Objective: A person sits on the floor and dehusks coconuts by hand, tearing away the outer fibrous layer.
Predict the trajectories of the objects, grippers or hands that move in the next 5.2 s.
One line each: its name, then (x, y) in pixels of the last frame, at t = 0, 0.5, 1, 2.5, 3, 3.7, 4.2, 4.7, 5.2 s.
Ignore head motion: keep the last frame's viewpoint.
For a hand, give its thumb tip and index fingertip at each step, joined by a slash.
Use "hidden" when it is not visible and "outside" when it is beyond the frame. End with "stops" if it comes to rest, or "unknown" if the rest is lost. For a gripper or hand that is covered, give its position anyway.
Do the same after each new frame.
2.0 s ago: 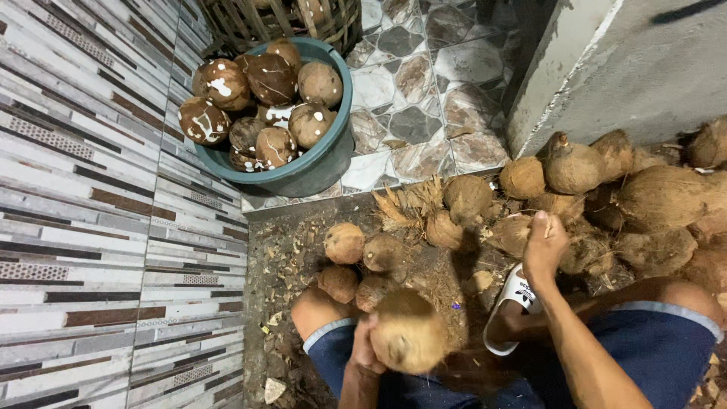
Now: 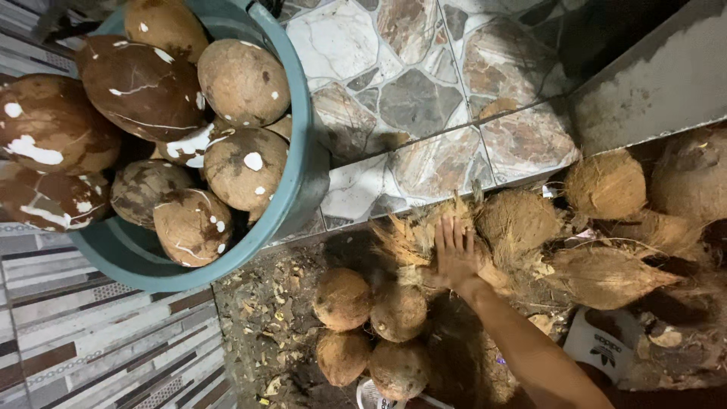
right hand: (416, 278)/(438, 226) (465, 299)/(456, 270) outside outside outside outside outside outside outside

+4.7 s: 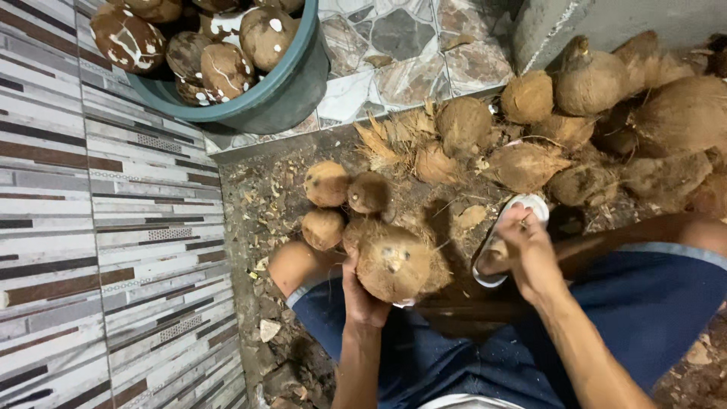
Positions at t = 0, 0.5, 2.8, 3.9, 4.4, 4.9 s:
round tan coconut: (394, 265) (405, 255) (395, 263) (371, 191) stops
small dehusked coconut: (368, 192) (368, 192) (368, 192) (348, 212) (341, 218) (337, 213)
left hand: (354, 257)/(382, 241) (369, 243)/(386, 235) (373, 245)/(373, 243) (338, 193)/(333, 202) (324, 210)/(321, 215) (318, 202)/(316, 209)
right hand: (500, 237)/(506, 226) (448, 247)/(457, 228) (405, 225)/(394, 236) (337, 229)/(358, 204) (341, 245)/(351, 201) (339, 237)/(346, 204)

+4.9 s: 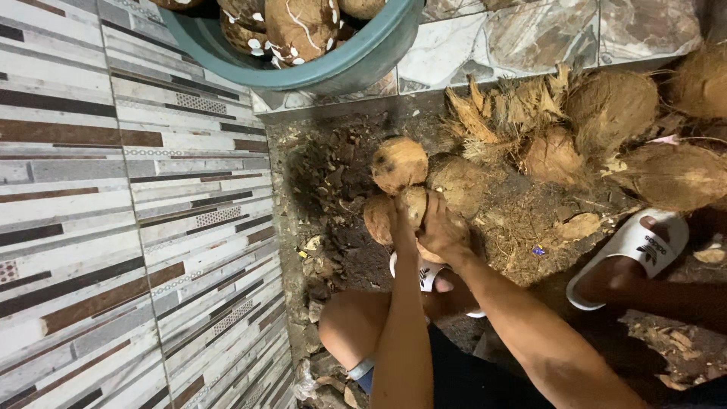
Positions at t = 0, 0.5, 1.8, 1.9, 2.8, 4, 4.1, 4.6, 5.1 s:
shaggy brown coconut: (553, 157) (553, 157) (553, 157) (553, 157) (553, 165) (546, 219) (549, 223) (555, 260) (588, 313)
left hand: (399, 199)/(389, 201) (415, 201)/(386, 206) (506, 223)/(501, 235) (515, 218)/(509, 224) (580, 168)/(571, 127) (536, 210)/(523, 208) (533, 218)/(518, 216) (537, 227)/(519, 220) (550, 291)/(575, 286)
right hand: (415, 238)/(427, 198) (418, 232)/(423, 193) (543, 240)/(549, 234) (545, 230)/(551, 226) (546, 209)/(552, 209) (559, 229)/(561, 234) (568, 234)/(563, 237) (587, 280)/(586, 292) (645, 350)/(646, 381)

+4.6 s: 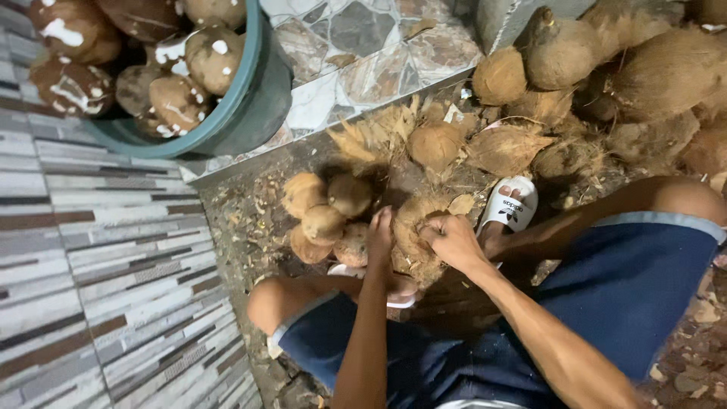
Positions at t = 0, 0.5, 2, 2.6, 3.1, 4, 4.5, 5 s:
shaggy brown coconut: (418, 233) (422, 262) (454, 301) (462, 321) (457, 322) (451, 318) stops
left hand: (390, 210)/(388, 211) (377, 246)/(414, 243) (427, 280)/(430, 267) (442, 300)/(444, 280) (450, 290)/(443, 273) (440, 287)/(427, 273) (423, 289)/(440, 283) (425, 286)/(447, 282)
right hand: (427, 238)/(432, 248) (442, 268)/(446, 289) (500, 287)/(476, 258) (502, 305)/(505, 337) (543, 257)/(539, 315) (531, 260)/(531, 315) (543, 373)/(491, 278) (502, 291)/(487, 304)

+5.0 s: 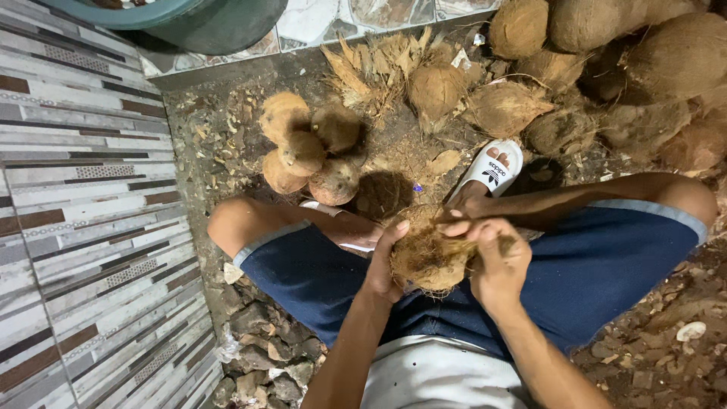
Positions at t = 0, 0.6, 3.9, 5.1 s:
left hand: (408, 222)/(428, 225) (410, 240)/(427, 232) unknown
right hand: (491, 232)/(472, 243) (577, 177)/(561, 194) (393, 111)/(395, 101) (501, 252)/(472, 208)

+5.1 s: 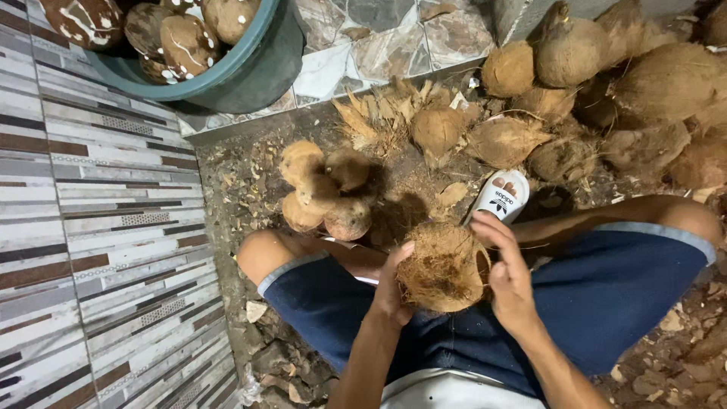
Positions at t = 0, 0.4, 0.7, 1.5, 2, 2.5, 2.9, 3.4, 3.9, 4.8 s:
shaggy brown coconut: (443, 267) (436, 274) (432, 270) (449, 287) (437, 254) (440, 262) (438, 268) (437, 264) (440, 277) (428, 272)
left hand: (410, 249)/(433, 246) (411, 256)/(433, 253) (410, 255)/(432, 248) (424, 248)/(444, 259) (410, 251)/(416, 231) (404, 254)/(408, 230) (406, 253)/(409, 227) (405, 265)/(401, 230) (416, 255)/(424, 231) (400, 254)/(423, 244)
right hand: (499, 275)/(472, 236) (479, 305)/(452, 278) (457, 298)/(446, 282) (477, 264)/(465, 273) (496, 247)/(490, 247) (501, 250)/(487, 278) (513, 236)/(481, 262) (510, 241)/(492, 275) (469, 250)/(495, 290) (441, 281)/(461, 298)

